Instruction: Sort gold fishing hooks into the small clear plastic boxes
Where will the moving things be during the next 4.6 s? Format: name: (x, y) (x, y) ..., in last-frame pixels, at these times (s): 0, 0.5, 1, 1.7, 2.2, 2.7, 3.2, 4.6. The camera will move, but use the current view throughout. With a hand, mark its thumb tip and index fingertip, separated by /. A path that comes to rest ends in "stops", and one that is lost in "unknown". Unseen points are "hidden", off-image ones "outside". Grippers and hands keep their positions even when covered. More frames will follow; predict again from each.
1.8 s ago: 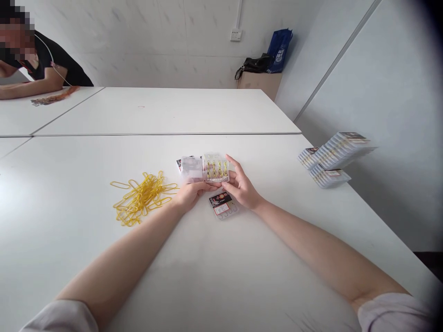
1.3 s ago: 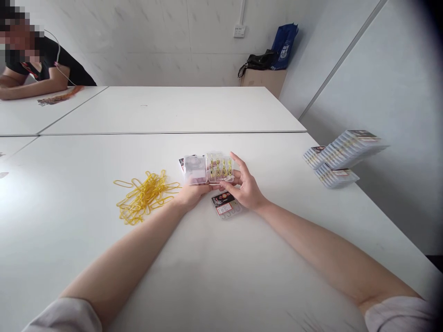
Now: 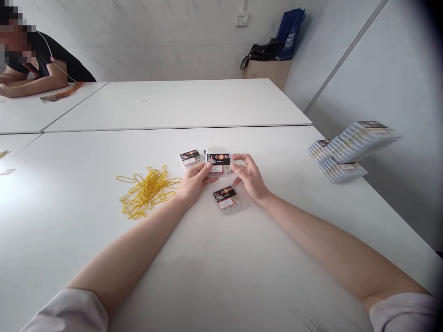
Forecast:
clear plastic hook box with black label: (219, 164) (221, 167) (221, 167) (220, 166) (220, 165) (221, 164) (220, 166) (227, 171)
left hand: (213, 162)/(219, 166) (217, 165)/(221, 170) (217, 165)/(221, 169) (212, 163)/(218, 167) (211, 165)/(217, 165) (213, 164)/(219, 167) (217, 167)/(219, 168) (220, 170)/(227, 174)
right hand: (231, 164)/(232, 160) (226, 167)/(232, 168) (226, 167)/(232, 168) (220, 182)/(227, 154) stops

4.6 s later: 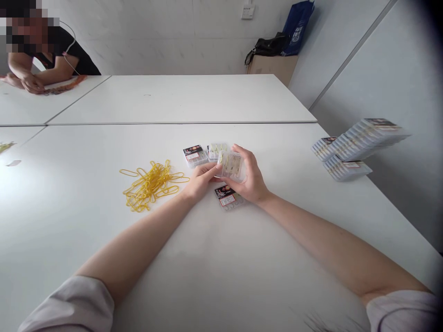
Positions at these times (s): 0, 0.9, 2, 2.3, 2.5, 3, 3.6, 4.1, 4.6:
clear plastic hook box with black label: (230, 166) (223, 195) stops
clear plastic hook box with black label: (195, 153) (195, 153) (194, 153) (191, 152) (193, 149) (227, 166) stops
left hand: (224, 165)/(230, 169) (222, 166)/(227, 167) (208, 162)/(194, 143) (202, 160)/(189, 144) (203, 155)/(186, 137) (232, 182)/(222, 149) (225, 159)/(219, 171) (225, 160)/(220, 172) (226, 165)/(222, 171)
right hand: (222, 177)/(232, 146) (219, 211)/(206, 189) (243, 155)/(238, 161) (241, 157)/(237, 163) (241, 155)/(238, 162) (227, 168)/(225, 163) (223, 177)/(227, 162) (229, 173)/(228, 164) (230, 175)/(228, 164)

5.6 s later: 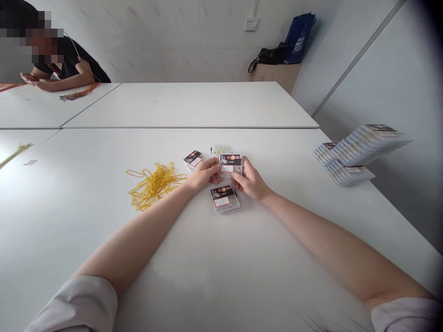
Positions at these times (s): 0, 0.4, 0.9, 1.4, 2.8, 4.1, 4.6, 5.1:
left hand: (226, 164)/(223, 167) (227, 168)/(223, 167) (228, 171)/(225, 166) stops

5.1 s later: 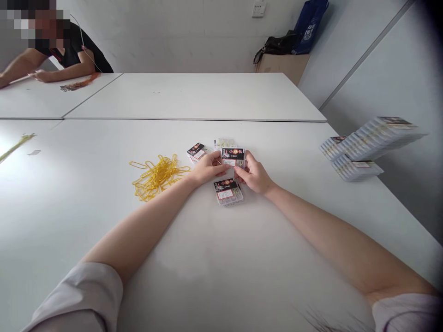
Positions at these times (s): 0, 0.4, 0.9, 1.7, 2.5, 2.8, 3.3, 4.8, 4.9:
left hand: (232, 167)/(229, 161) (233, 169)/(230, 161) (227, 161)/(230, 151) (232, 162)/(235, 163) (222, 157)/(231, 160) (222, 158)/(230, 161) (222, 157)/(229, 161) (231, 157)/(235, 157) (232, 157)/(238, 156)
right hand: (233, 169)/(234, 159) (232, 168)/(234, 159) (229, 172)/(239, 140) (227, 170)/(239, 142) (229, 170)/(240, 139) (229, 169)/(240, 140) (229, 169)/(240, 140) (231, 165)/(247, 137) (230, 166)/(247, 139)

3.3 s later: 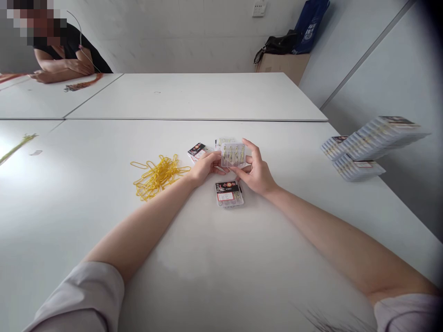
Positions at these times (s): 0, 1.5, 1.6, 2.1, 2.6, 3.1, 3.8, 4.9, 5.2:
clear plastic hook box with black label: (233, 155) (240, 152) (241, 152) (239, 156) (228, 161) (226, 163) (226, 163) (229, 161) (225, 163)
left hand: (223, 157)/(230, 160) (232, 157)/(236, 157) (233, 157)/(239, 156) (235, 162)/(245, 155) (236, 167)/(236, 152) (235, 166)/(235, 161) (236, 166)/(234, 159) (215, 143)/(228, 148) (195, 134)/(214, 140)
right hand: (230, 169)/(241, 140) (232, 165)/(248, 137) (231, 166)/(248, 139) (235, 161)/(238, 156) (239, 165)/(226, 157) (237, 169)/(229, 170) (239, 168)/(232, 167) (234, 165)/(233, 146) (235, 165)/(227, 156)

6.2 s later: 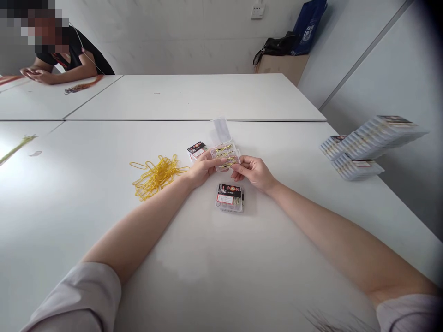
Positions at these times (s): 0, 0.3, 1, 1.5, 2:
clear plastic hook box with black label: (226, 156) (224, 157) (226, 165) (228, 167) (229, 168)
left hand: (228, 159)/(231, 153) (228, 160)/(229, 155) (233, 168)/(231, 156) (235, 171)/(231, 157) (234, 171)/(231, 156)

